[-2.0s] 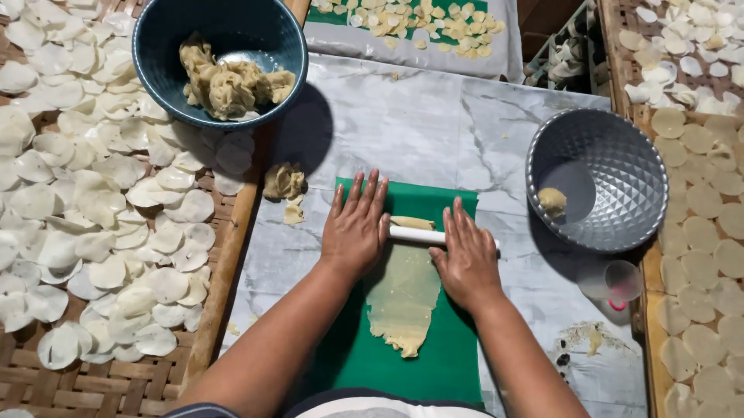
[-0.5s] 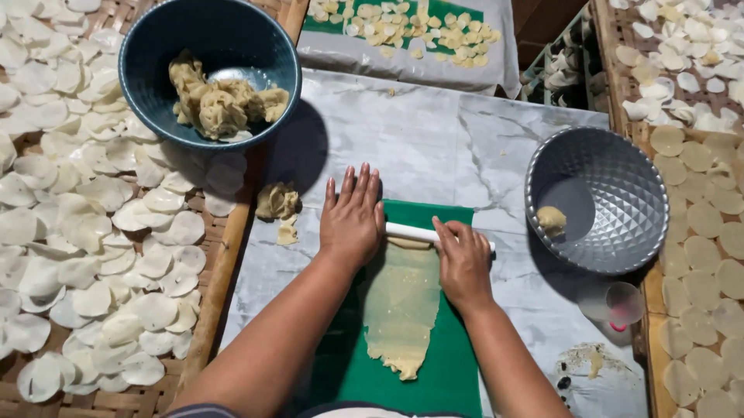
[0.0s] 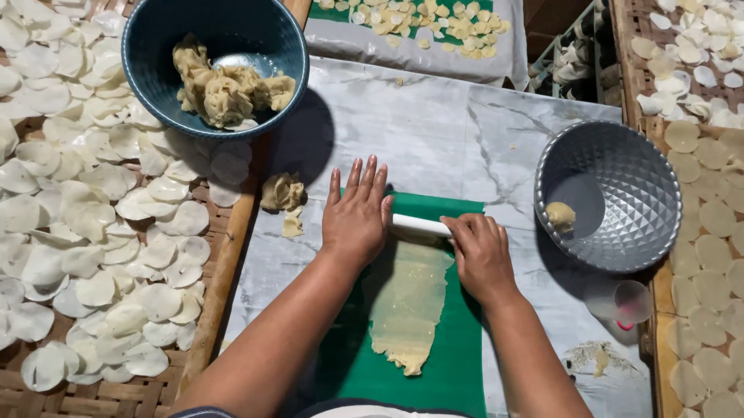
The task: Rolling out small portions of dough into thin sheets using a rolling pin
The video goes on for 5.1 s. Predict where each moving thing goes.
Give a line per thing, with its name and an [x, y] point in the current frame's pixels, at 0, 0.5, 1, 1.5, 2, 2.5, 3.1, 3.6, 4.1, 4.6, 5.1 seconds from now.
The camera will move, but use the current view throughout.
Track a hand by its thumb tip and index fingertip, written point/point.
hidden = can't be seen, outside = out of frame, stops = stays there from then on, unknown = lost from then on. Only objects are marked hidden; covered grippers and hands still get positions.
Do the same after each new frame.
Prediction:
white rolling pin: [418, 225] [417, 226] [419, 228] [409, 227] [418, 253] [429, 238] [429, 233] [422, 246] [410, 229] [411, 257] [417, 274]
left hand: [393, 199]/[383, 168] [388, 195]/[381, 161] [390, 204]/[379, 168] [383, 203]/[370, 170] [383, 235]/[376, 197] [423, 329]/[426, 315] [430, 199]/[424, 169] [398, 241]/[392, 212] [380, 214]/[373, 181] [383, 258]/[379, 225] [384, 263]/[379, 224]
right hand: [449, 242]/[442, 221] [434, 223]/[444, 192] [439, 241]/[437, 222] [432, 213]/[433, 182] [428, 268]/[439, 229] [464, 277]/[459, 249] [445, 229]/[466, 205] [453, 252]/[450, 235] [428, 208]/[441, 178] [437, 263]/[446, 238] [450, 265]/[465, 234]

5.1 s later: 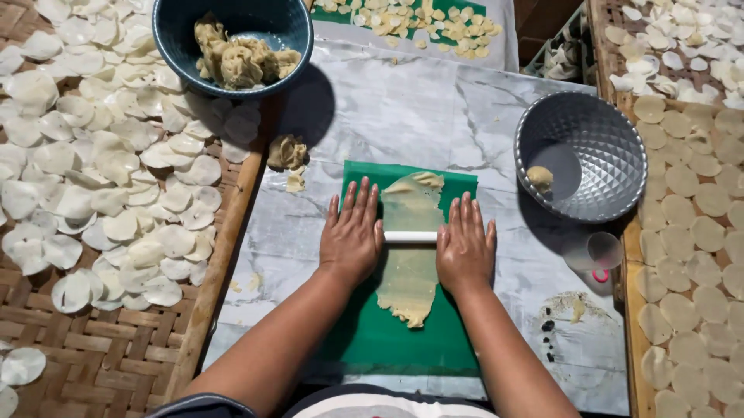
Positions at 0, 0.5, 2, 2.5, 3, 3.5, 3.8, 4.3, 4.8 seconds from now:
white rolling pin: [410, 237] [421, 231] [414, 244] [411, 274] [409, 264] [408, 276] [409, 275] [414, 298] [402, 282]
left hand: [380, 223]/[376, 188] [386, 238]/[393, 210] [395, 190]/[387, 157] [388, 254]/[384, 223] [382, 225]/[376, 191] [379, 251]/[378, 215] [383, 251]/[377, 215] [380, 273]/[370, 239] [369, 249]/[353, 214]
right hand: [442, 230]/[456, 201] [428, 346]/[431, 308] [448, 212]/[465, 190] [429, 273]/[448, 277] [450, 244]/[469, 210] [445, 264]/[457, 235] [440, 268]/[453, 239] [444, 310]/[441, 282] [431, 278]/[444, 241]

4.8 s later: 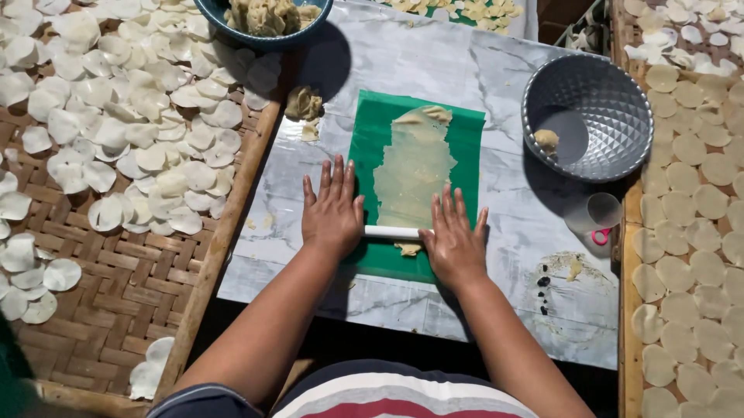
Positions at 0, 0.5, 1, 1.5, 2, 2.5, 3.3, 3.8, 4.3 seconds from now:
white rolling pin: [393, 232] [404, 249] [401, 246] [399, 245] [404, 218] [392, 237] [436, 214] [414, 236] [403, 235]
left hand: [362, 197]/[350, 165] [373, 217]/[364, 188] [374, 219]/[364, 183] [375, 218]/[367, 185] [390, 188]/[386, 158] [377, 234]/[376, 195] [363, 217]/[378, 195] [389, 207]/[382, 175] [381, 202]/[371, 168]
right hand: [420, 231]/[435, 197] [422, 265]/[442, 231] [422, 258]/[441, 227] [423, 254]/[438, 222] [429, 236]/[452, 207] [425, 258]/[433, 234] [467, 251]/[469, 238] [427, 253]/[447, 217] [427, 230]/[444, 202]

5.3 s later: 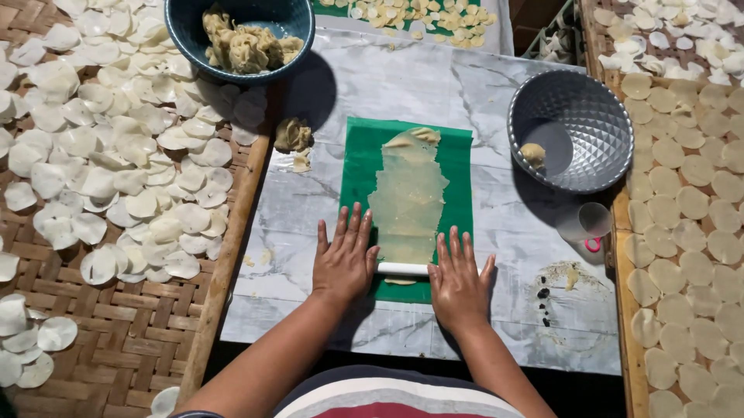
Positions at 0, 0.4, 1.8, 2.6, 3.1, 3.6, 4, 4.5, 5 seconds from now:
white rolling pin: [402, 269] [402, 234] [396, 217] [406, 184] [402, 168] [405, 146] [405, 165] [414, 134] [412, 138]
left hand: [379, 248]/[369, 213] [377, 177]/[359, 147] [368, 160]/[351, 132] [379, 128]/[363, 102] [380, 148]/[372, 122] [381, 95]/[370, 70] [382, 138]/[370, 110] [390, 101]/[378, 76] [387, 108]/[376, 83]
right hand: [431, 268]/[439, 237] [429, 196]/[447, 169] [427, 171]/[440, 147] [433, 144]/[454, 121] [429, 154]/[446, 136] [428, 101]/[452, 82] [427, 163]/[444, 132] [432, 145]/[445, 113] [424, 147]/[448, 115]

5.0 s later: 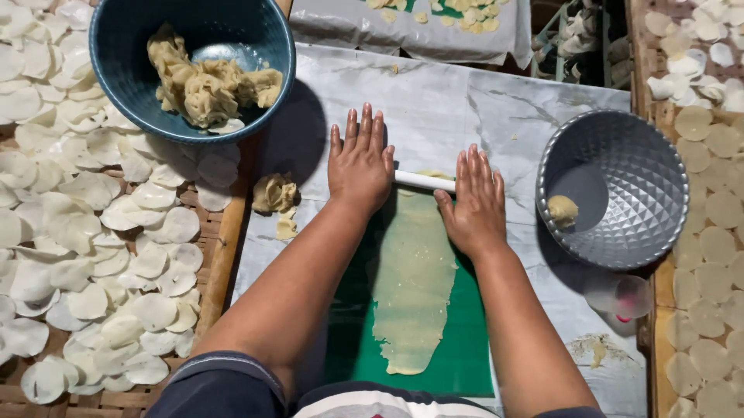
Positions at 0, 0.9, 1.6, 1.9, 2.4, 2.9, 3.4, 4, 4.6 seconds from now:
white rolling pin: [422, 181] [406, 205] [317, 243] [317, 245] [358, 274] [355, 269] [362, 256] [364, 271] [378, 279]
small dough lump: [563, 210] [563, 203] [362, 267] [375, 273] stops
left hand: [393, 148]/[380, 115] [394, 221]/[395, 203] [304, 281]/[300, 261] [300, 279]/[297, 257] [351, 255]/[340, 228] [350, 241]/[340, 212] [356, 233]/[352, 202] [356, 241]/[356, 211] [359, 259]/[353, 227]
right hand: [436, 193]/[463, 154] [551, 209]/[568, 202] [341, 284]/[370, 263] [361, 276]/[386, 253] [391, 253]/[405, 262] [380, 248]/[400, 272] [390, 249]/[401, 264] [397, 265]/[407, 281] [412, 265]/[424, 280]

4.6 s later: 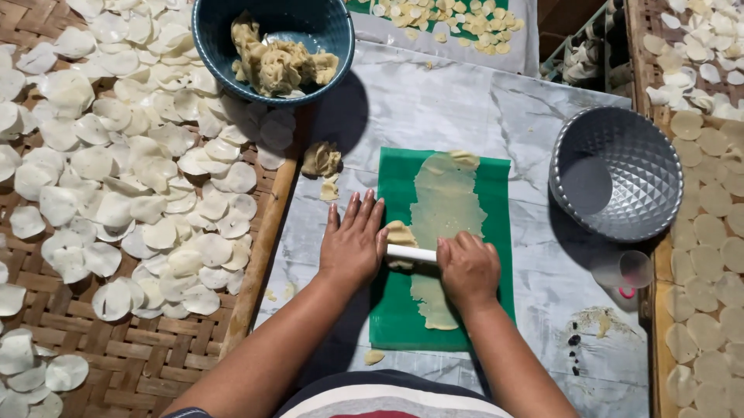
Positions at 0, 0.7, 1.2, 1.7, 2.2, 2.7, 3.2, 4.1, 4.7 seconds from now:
white rolling pin: [403, 252] [403, 266] [412, 249] [418, 245] [485, 219] [419, 249] [409, 275] [415, 269] [409, 276]
green plastic mat: [443, 247] [443, 247] [443, 247] [443, 247] [456, 266] [454, 275] stops
left hand: [387, 231]/[381, 203] [381, 240]/[383, 205] [392, 219]/[387, 185] [401, 242]/[410, 201] [435, 279]/[437, 242] [401, 217]/[383, 181] [395, 235]/[377, 200] [395, 252]/[388, 217] [390, 263]/[382, 226]
right hand: [437, 240]/[447, 256] [437, 257]/[446, 274] [449, 241]/[454, 255] [456, 236]/[454, 249] [512, 255]/[513, 263] [443, 233]/[462, 206] [436, 252]/[449, 223] [444, 277]/[460, 243] [440, 286]/[458, 253]

